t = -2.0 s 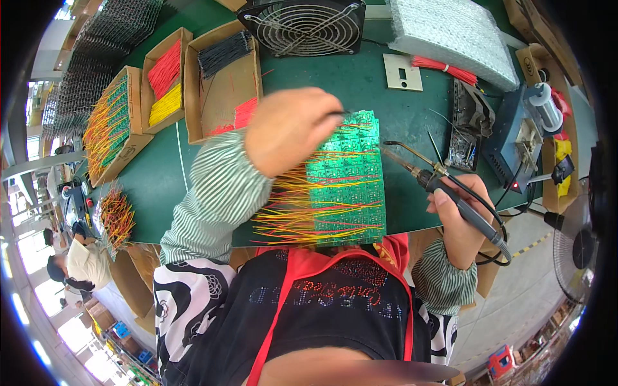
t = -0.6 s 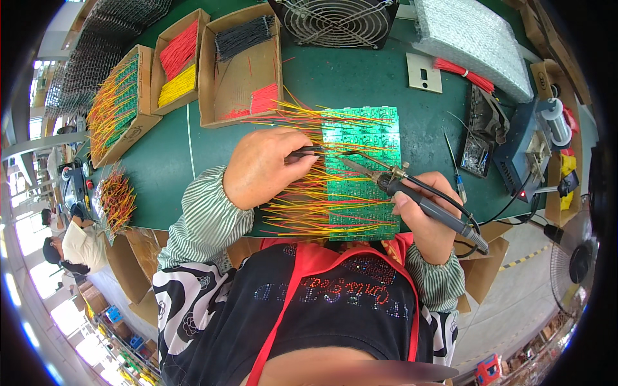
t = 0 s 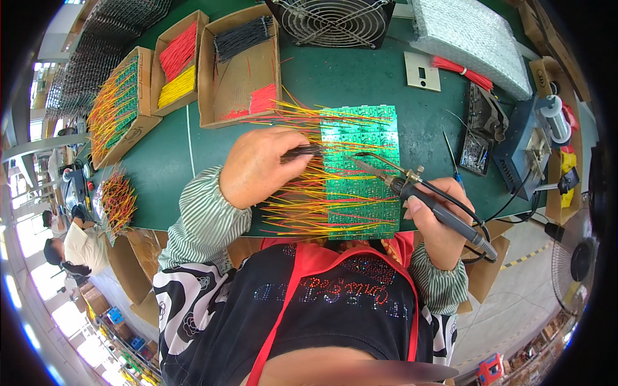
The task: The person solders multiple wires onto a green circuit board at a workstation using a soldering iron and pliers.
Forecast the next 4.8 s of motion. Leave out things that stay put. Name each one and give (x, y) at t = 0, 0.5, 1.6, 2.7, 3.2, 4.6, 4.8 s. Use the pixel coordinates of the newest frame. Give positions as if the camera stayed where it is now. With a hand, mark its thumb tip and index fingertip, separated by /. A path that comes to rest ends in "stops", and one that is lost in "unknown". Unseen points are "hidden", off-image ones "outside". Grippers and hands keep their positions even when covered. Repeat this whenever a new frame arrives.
soldering iron with solder feed tube: (420, 199) (427, 200) (437, 203) (450, 204) (453, 203) (408, 225) (406, 222)
small bunch of black wires: (300, 152) (333, 149) (314, 117) (342, 130) (375, 146) (317, 174) (316, 173)
left hand: (304, 156)/(297, 148) (338, 157)/(330, 146) (324, 127)/(316, 122) (348, 134)/(338, 126) (377, 154)/(369, 145) (324, 184)/(316, 171) (324, 183)/(318, 172)
right hand: (409, 201)/(418, 191) (418, 201)/(426, 191) (427, 203)/(436, 194) (442, 203)/(450, 195) (446, 202)/(453, 194) (397, 229)/(408, 218) (396, 226)/(405, 215)

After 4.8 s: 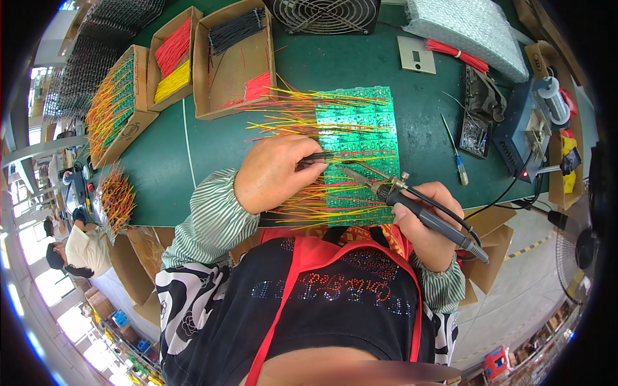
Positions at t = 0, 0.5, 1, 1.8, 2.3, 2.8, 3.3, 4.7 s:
soldering iron with solder feed tube: (408, 205) (412, 205) (427, 210) (431, 210) (439, 212) (439, 208) (444, 210) (451, 209)
small bunch of black wires: (313, 158) (314, 159) (328, 161) (334, 159) (321, 142) (355, 155) (354, 155) (375, 154)
left hand: (321, 168)/(314, 157) (322, 171)/(314, 160) (326, 164)/(321, 154) (336, 168)/(329, 160) (317, 145)/(319, 135) (359, 164)/(351, 154) (358, 164)/(351, 154) (377, 162)/(369, 153)
right hand: (397, 209)/(406, 197) (402, 211)/(413, 199) (414, 213)/(425, 203) (418, 212)/(430, 203) (429, 215)/(440, 205) (428, 210)/(438, 201) (433, 213)/(442, 203) (440, 213)/(450, 203)

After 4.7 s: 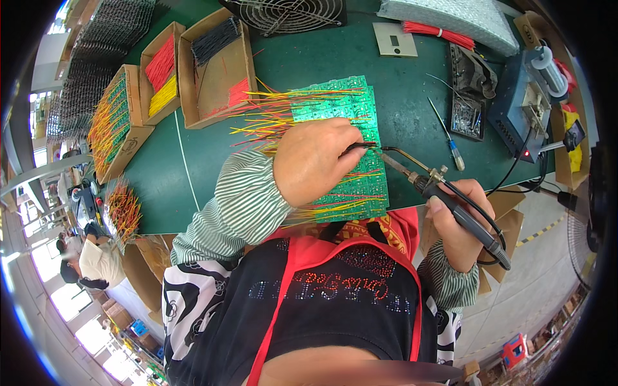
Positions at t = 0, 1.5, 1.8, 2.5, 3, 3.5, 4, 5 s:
soldering iron with solder feed tube: (444, 198) (405, 228) (397, 223) (406, 225) (419, 226) (414, 223) (427, 226) (432, 224)
small bunch of black wires: (357, 146) (301, 181) (301, 182) (301, 183) (320, 179) (325, 178) (301, 165) (340, 175)
left hand: (360, 154)/(352, 146) (306, 188)/(298, 179) (308, 188)/(299, 180) (306, 190)/(299, 182) (324, 187)/(317, 177) (328, 187)/(321, 177) (306, 169)/(300, 161) (341, 184)/(336, 176)
right hand: (432, 202)/(443, 191) (393, 231)/(405, 220) (386, 226)/(396, 215) (393, 229)/(406, 217) (405, 228)/(416, 218) (401, 225)/(412, 214) (415, 230)/(427, 218) (421, 227)/(432, 216)

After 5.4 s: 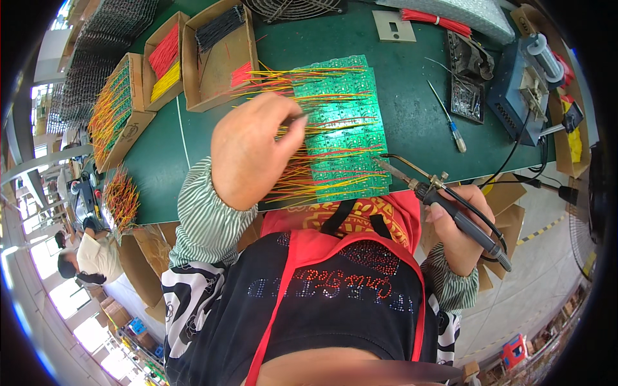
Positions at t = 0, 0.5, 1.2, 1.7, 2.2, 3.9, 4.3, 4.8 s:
soldering iron with solder feed tube: (444, 205) (450, 203) (453, 210) (415, 236) (404, 228) (417, 228) (428, 230) hidden
small bunch of black wires: (294, 119) (362, 148) (362, 149) (308, 193) (307, 188) (326, 184) (320, 179) (345, 179)
left hand: (307, 129)/(301, 124) (366, 156)/(359, 148) (363, 156)/(356, 149) (312, 197)/(307, 190) (314, 192)/(308, 184) (333, 190)/(324, 183) (318, 180)/(312, 172) (348, 186)/(343, 179)
right hand: (431, 208)/(442, 197) (439, 205)/(449, 194) (443, 213)/(453, 203) (399, 240)/(414, 226) (387, 231)/(399, 219) (404, 230)/(417, 217) (415, 232)/(427, 220) unknown

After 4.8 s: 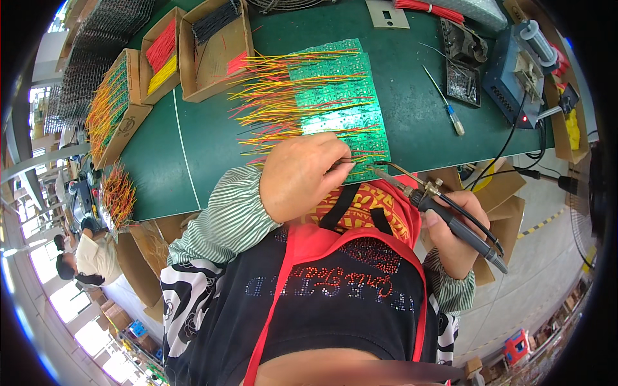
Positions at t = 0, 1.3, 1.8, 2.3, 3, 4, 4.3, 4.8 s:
soldering iron with solder feed tube: hidden (451, 210) (452, 207) (453, 208) (467, 174) (448, 135) (443, 135) (442, 136)
small bunch of black wires: (343, 161) (355, 158) (365, 158) hidden hidden hidden hidden hidden
left hand: (347, 168)/(341, 161) (350, 157)/(347, 150) (369, 164)/(363, 158) unknown

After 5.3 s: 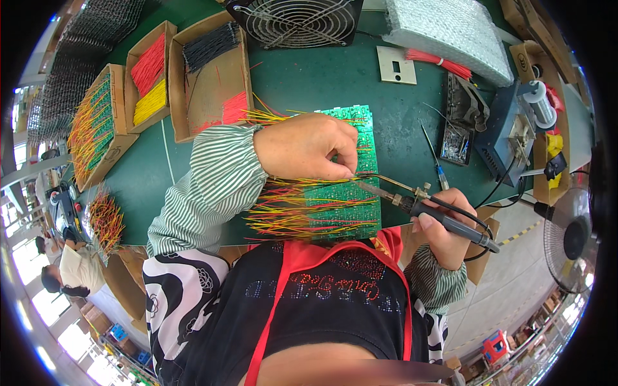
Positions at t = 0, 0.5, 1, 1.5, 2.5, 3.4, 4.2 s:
soldering iron with solder feed tube: (430, 213) (435, 209) (443, 199) (446, 197) (452, 202) (452, 203) (451, 197)
left hand: (345, 177)/(346, 173) (335, 170)/(333, 167) (343, 164)/(338, 156) (343, 160)/(343, 152) (337, 152)/(341, 144) outside outside
right hand: (421, 215)/(428, 205) (427, 210)/(433, 198) (438, 199)/(440, 187) (442, 198)/(444, 188) (446, 204)/(453, 193) (446, 206)/(452, 196) (446, 200)/(453, 191)

